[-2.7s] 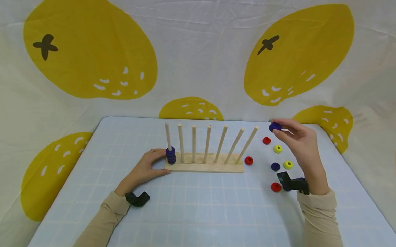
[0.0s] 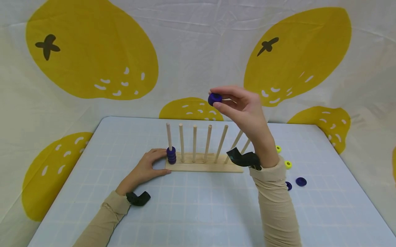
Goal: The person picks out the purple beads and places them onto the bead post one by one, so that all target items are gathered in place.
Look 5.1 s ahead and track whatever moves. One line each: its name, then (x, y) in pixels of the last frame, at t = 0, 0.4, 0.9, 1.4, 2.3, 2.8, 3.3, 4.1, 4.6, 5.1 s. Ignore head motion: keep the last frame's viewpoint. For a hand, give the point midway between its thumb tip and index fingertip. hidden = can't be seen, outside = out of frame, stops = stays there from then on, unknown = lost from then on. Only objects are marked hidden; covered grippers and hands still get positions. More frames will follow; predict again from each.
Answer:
purple bead: (215, 99) (202, 101) (190, 106) (179, 109) (168, 120) (168, 123) (167, 125) (171, 147) stops
right hand: (214, 99) (202, 100) (190, 106) (179, 108) (167, 119) (166, 123) (165, 124) (165, 124) (173, 111) (191, 106)

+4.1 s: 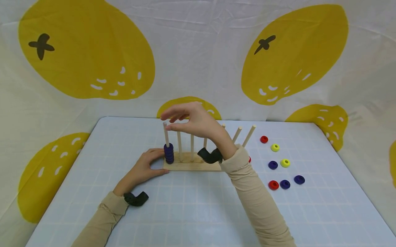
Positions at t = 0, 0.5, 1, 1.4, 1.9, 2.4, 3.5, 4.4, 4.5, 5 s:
right hand: (162, 123) (170, 110) (187, 105) (207, 105) (237, 108) (270, 117) (279, 145) (273, 165) stops

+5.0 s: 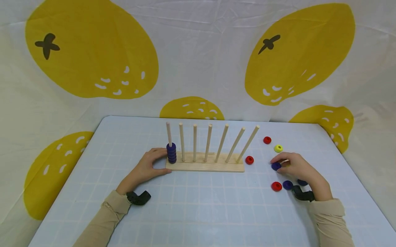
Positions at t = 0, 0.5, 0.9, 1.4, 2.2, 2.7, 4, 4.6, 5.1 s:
purple bead: (276, 166) (276, 166) (276, 165) (278, 164) (276, 160) (276, 156) (277, 146) (278, 135) (273, 127)
right hand: (276, 168) (276, 167) (276, 167) (276, 166) (275, 162) (275, 158) (276, 145) (278, 134) (272, 126)

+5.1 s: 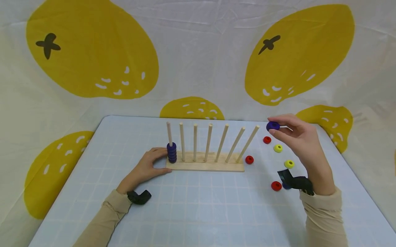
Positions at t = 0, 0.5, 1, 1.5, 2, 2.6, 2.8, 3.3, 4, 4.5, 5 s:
purple bead: (273, 127) (263, 119) (249, 110) (233, 104) (213, 101) (188, 101) (182, 102) (170, 110) (168, 121) (168, 124) (171, 142)
right hand: (272, 126) (262, 118) (247, 110) (232, 104) (212, 99) (187, 100) (181, 102) (169, 110) (166, 121) stops

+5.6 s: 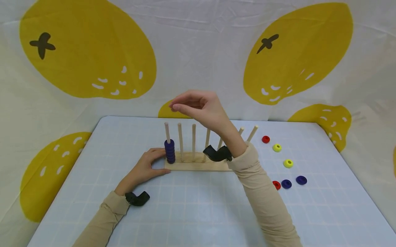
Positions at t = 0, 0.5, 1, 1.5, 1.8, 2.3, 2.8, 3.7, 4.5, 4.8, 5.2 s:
right hand: (173, 107) (193, 102) (225, 105) (259, 111) (280, 117) (307, 126) (319, 142) (306, 169) (303, 180) stops

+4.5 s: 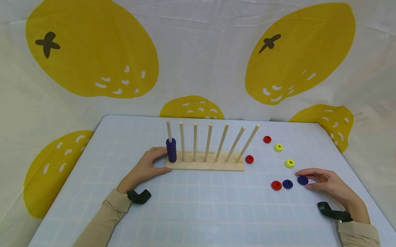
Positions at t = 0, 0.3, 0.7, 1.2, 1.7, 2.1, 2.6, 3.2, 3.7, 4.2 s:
purple bead: (303, 180) (302, 180) (302, 178) (304, 178) (306, 175) (307, 170) (307, 163) (305, 150) (297, 137) (287, 125)
right hand: (304, 180) (303, 181) (302, 180) (304, 178) (306, 174) (306, 170) (306, 163) (306, 150) (297, 137) (289, 125)

